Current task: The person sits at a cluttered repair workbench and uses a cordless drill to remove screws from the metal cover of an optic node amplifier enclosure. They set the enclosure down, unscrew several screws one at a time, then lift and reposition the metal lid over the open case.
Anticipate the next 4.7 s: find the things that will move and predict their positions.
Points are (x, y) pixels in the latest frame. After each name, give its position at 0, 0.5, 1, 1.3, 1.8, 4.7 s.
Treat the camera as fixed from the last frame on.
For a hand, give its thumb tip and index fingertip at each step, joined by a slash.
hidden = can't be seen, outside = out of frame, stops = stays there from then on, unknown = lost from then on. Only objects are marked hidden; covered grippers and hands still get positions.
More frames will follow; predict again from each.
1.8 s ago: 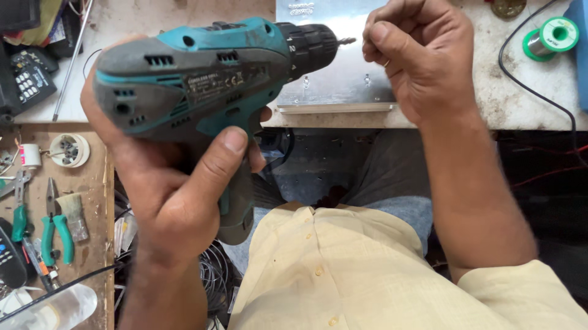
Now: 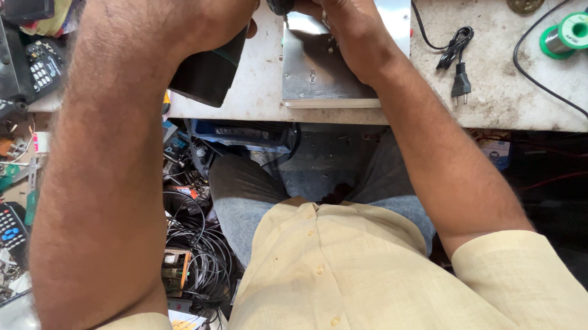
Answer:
teal cordless drill: hidden hidden hidden (207, 23) (222, 15) (205, 15)
right hand: outside outside (350, 17)/(338, 15) (334, 31)/(331, 26) outside (332, 34)/(331, 24)

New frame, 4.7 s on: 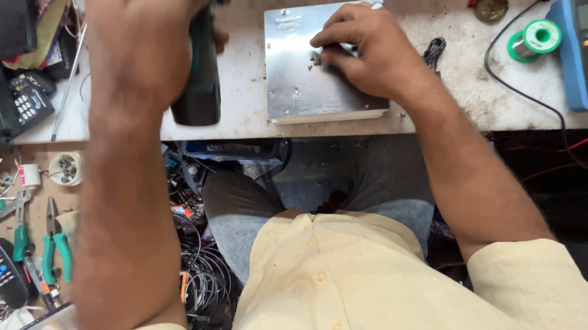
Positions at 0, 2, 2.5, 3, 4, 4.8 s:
teal cordless drill: (202, 46) hidden hidden hidden (267, 31) (316, 59)
small metal screw: hidden hidden hidden hidden outside (449, 16)
right hand: (320, 54)/(318, 45) outside (371, 43)/outside (369, 43)/outside outside (478, 11)/(458, 16)

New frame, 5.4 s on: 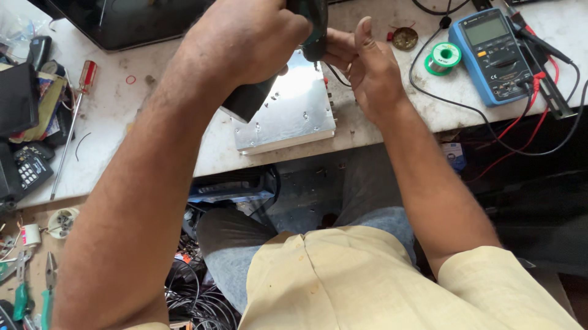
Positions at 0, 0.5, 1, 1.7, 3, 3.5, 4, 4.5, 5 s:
teal cordless drill: (292, 50) (288, 53) (289, 49) (152, 114) hidden (317, 91) (332, 68) (152, 118) (165, 154)
small metal screw: (329, 60) (318, 68) (318, 69) hidden hidden hidden hidden hidden hidden
small metal screw: hidden hidden hidden hidden hidden hidden hidden (269, 99) (278, 89)
left hand: (294, 30)/(290, 37) (289, 41)/(284, 31) (300, 2)/(297, 13) (164, 119)/(100, 91) unknown
right hand: (372, 23)/(317, 31) (320, 90)/(315, 43) (314, 105)/(318, 43) (270, 99)/(271, 95) (356, 91)/(327, 91) (328, 139)/(327, 95) (318, 138)/(323, 95) (275, 101)/(271, 93) (285, 82)/(284, 79)

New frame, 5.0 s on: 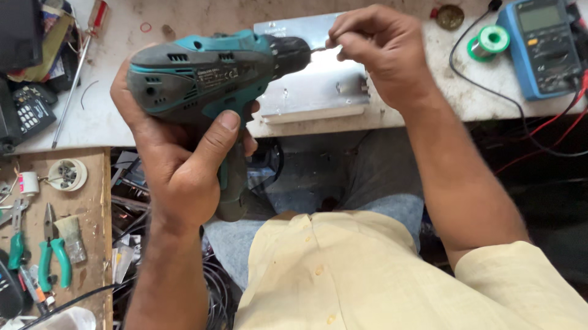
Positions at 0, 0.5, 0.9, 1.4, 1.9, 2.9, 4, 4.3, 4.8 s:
teal cordless drill: (219, 96) (265, 101) (274, 96) (304, 68) (363, 65) (335, 76) (207, 115) (203, 107) (247, 83)
small metal screw: (329, 47) (378, 60) (386, 65) hidden hidden hidden hidden hidden hidden
small metal screw: hidden hidden hidden hidden hidden hidden (343, 49) (335, 50) (289, 111)
left hand: (229, 112)/(153, 52) (274, 120)/(205, 47) (283, 117)/(210, 36) (311, 100)/(266, 6) (355, 73)/(344, 50) (344, 80)/(326, 48) (212, 141)/(149, 90) (219, 123)/(127, 52) (252, 92)/(229, 68)
right hand: (339, 40)/(338, 36) (393, 63)/(392, 52) (402, 63)/(401, 56) (389, 71)/(388, 62) (384, 107)/(362, 91) (360, 109)/(361, 91) (361, 42)/(358, 47) (350, 48)/(342, 49) (318, 108)/(286, 109)

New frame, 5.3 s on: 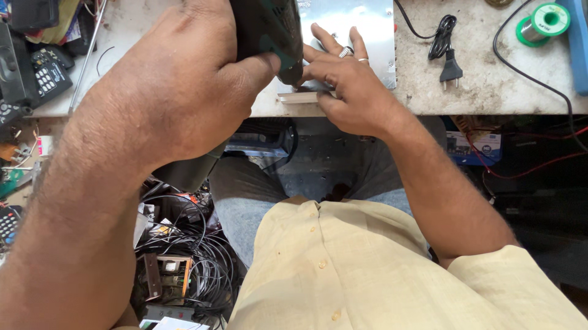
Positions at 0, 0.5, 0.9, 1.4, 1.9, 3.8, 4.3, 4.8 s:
teal cordless drill: (259, 50) (258, 49) (258, 52) (260, 46) (191, 66) (254, 57) stops
small metal screw: (298, 87) (293, 85) (292, 90) (287, 80) hidden hidden hidden hidden
left hand: (264, 65)/(241, 36) (261, 60)/(240, 31) (261, 60)/(235, 29) (258, 57)/outside (191, 72)/outside unknown
right hand: (330, 96)/(297, 88) (322, 96)/(299, 87) (317, 102)/(298, 51) (314, 97)/(292, 44) (308, 86)/(283, 74) unknown

